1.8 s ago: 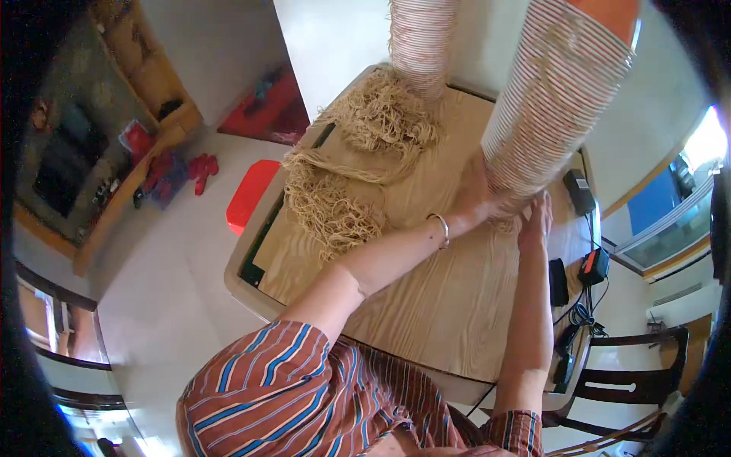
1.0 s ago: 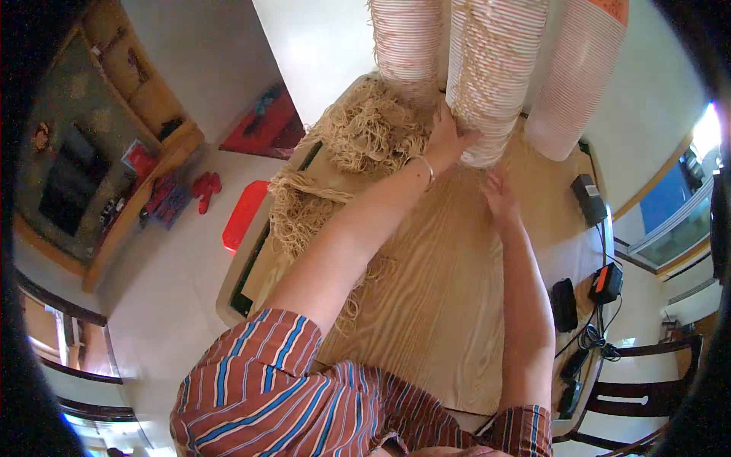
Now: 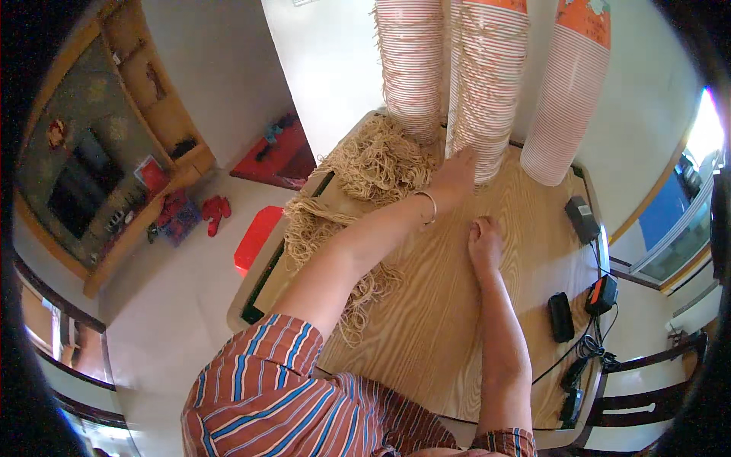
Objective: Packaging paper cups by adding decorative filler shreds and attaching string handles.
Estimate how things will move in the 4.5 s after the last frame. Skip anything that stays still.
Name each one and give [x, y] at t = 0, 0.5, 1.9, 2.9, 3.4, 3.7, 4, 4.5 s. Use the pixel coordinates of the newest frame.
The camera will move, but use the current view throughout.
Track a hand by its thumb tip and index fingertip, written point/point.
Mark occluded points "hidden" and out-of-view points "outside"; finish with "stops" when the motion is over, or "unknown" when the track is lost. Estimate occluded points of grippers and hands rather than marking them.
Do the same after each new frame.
left hand: [467, 176]/[469, 152] [470, 174]/[482, 155] [501, 300]/[501, 275] [496, 321]/[499, 301] [489, 319]/[489, 303] [479, 323]/[480, 305] [500, 289]/[498, 270] [524, 211]/[519, 196]
right hand: [475, 226]/[477, 221] [484, 215]/[483, 210] [511, 250]/[511, 245] [506, 267]/[507, 262] [498, 261]/[502, 256] [493, 264]/[493, 262] [509, 244]/[508, 241] [541, 194]/[548, 185]

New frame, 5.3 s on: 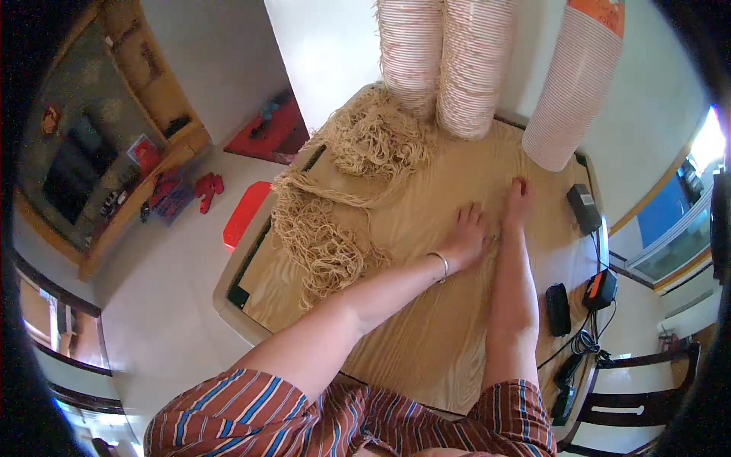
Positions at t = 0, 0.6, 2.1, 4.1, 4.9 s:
tall stack of paper cups without handles: [576, 85] [576, 85] [557, 106] [409, 75] [423, 77]
left hand: [488, 239]/[485, 215] [490, 172]/[483, 153] [545, 82]/[543, 83] [282, 186]/[305, 166] unknown
right hand: [517, 180]/[519, 177] [504, 141]/[503, 138] [576, 100]/[569, 99] [443, 188]/[424, 169] [449, 313]/[459, 294]

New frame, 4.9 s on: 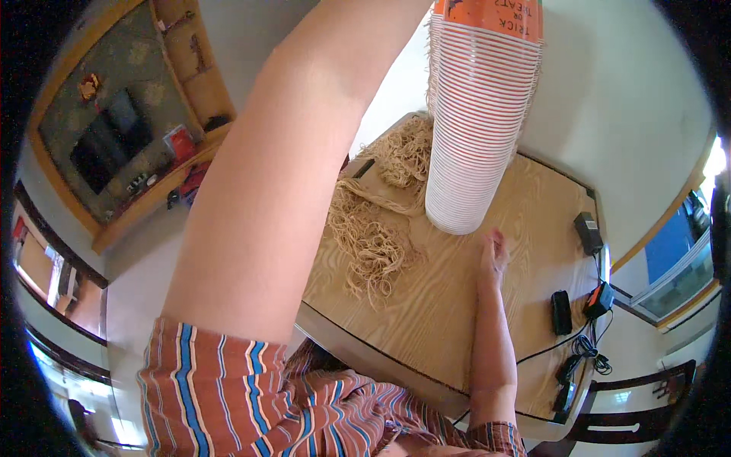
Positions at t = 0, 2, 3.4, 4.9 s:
tall stack of paper cups without handles: [480, 114] [463, 149] stops
short stack of nested orange paper cups: hidden [282, 132] [343, 306] [479, 198]
orange trick-or-treat paper cup: hidden [218, 165] [294, 285] [321, 270]
left hand: outside [175, 81]/[208, 57] [271, 256]/[287, 253] [291, 236]/[321, 241]
right hand: [490, 237]/[494, 231] [455, 261]/[457, 253] [336, 298]/[325, 290] [492, 199]/[495, 204]

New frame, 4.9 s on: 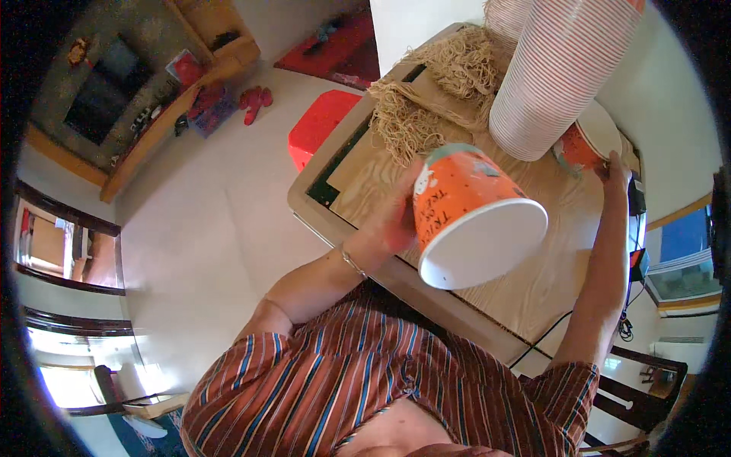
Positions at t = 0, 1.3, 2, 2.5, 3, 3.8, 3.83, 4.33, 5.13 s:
orange trick-or-treat paper cup: [473, 217] [519, 280] [498, 250] stops
beige string handle: hidden hidden hidden [439, 163] [436, 155] [454, 114] [450, 114] [497, 135] [508, 200]
left hand: [416, 156]/[461, 167] [395, 237]/[402, 232] [421, 191]/[418, 182] [431, 154]/[428, 151] [429, 152]/[431, 152] [388, 163]/[390, 156] [391, 151]/[395, 144] [462, 147]/[464, 149] [524, 186]/[523, 187]
right hand: [616, 150]/[612, 155] [524, 258]/[529, 243] [482, 208]/[485, 198] [516, 182]/[513, 174] [441, 162]/[443, 154] [496, 73]/[486, 79] [495, 71]/[486, 76] [555, 117]/[545, 117] [656, 228]/[659, 222]

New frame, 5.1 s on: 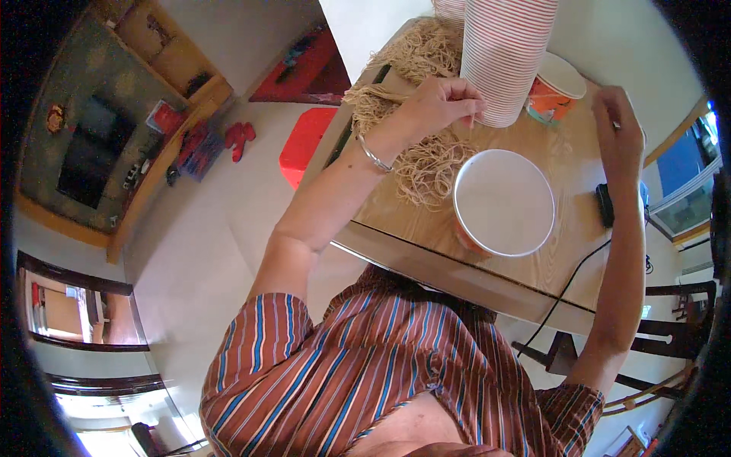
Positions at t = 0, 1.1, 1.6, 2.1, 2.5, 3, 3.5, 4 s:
beige string handle: [473, 122] [499, 147] [517, 144] [509, 150] [496, 151] [485, 142] [488, 127] [476, 128]
left hand: [480, 107]/[482, 110] [486, 133]/[486, 147] [520, 128]/[498, 152] [507, 138]/[499, 149] [483, 148]/[485, 149] [476, 143]/[476, 142] [468, 135]/[470, 131] [462, 114]/[466, 113]
right hand: [600, 99]/[601, 95] [508, 166]/[510, 170] [521, 160]/[523, 162] [518, 157]/[515, 160] [501, 159]/[503, 159] [492, 153]/[492, 148] [484, 141]/[483, 146] [477, 131]/[478, 136]

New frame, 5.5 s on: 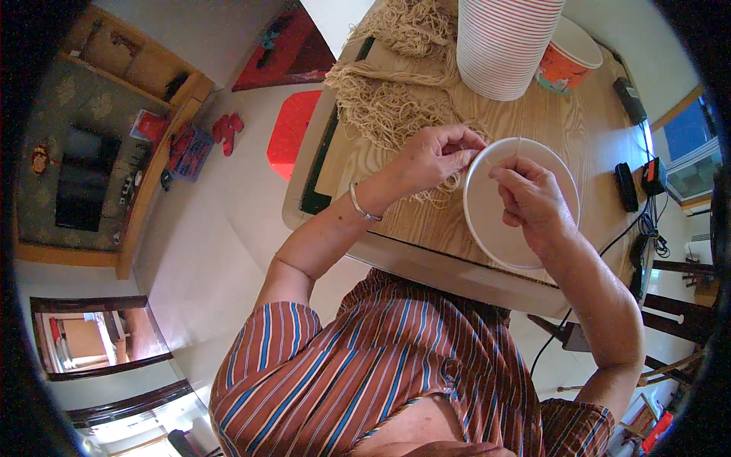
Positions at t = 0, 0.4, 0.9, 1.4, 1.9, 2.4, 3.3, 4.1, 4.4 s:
orange trick-or-treat paper cup: [517, 203] [517, 203] [517, 203] [517, 203] [517, 203] [517, 203] [517, 203] [522, 220] [520, 219]
beige string handle: [513, 153] [511, 151] [508, 146] [504, 138] [497, 154] [489, 242] [498, 293] [489, 333] [494, 337]
left hand: [474, 154]/[484, 146] [472, 155]/[481, 147] [468, 154]/[476, 147] [467, 148]/[471, 144] [438, 120]/[446, 122] [461, 206]/[469, 198] [482, 278]/[487, 273] [475, 283]/[478, 281] [485, 283]/[484, 282]
right hand: [497, 170]/[495, 177] [495, 170]/[495, 175] [490, 163]/[488, 172] [482, 154]/[480, 161] [475, 175]/[472, 179] [500, 247]/[508, 238] [520, 285]/[517, 283] [451, 294]/[456, 287] [453, 288]/[460, 286]

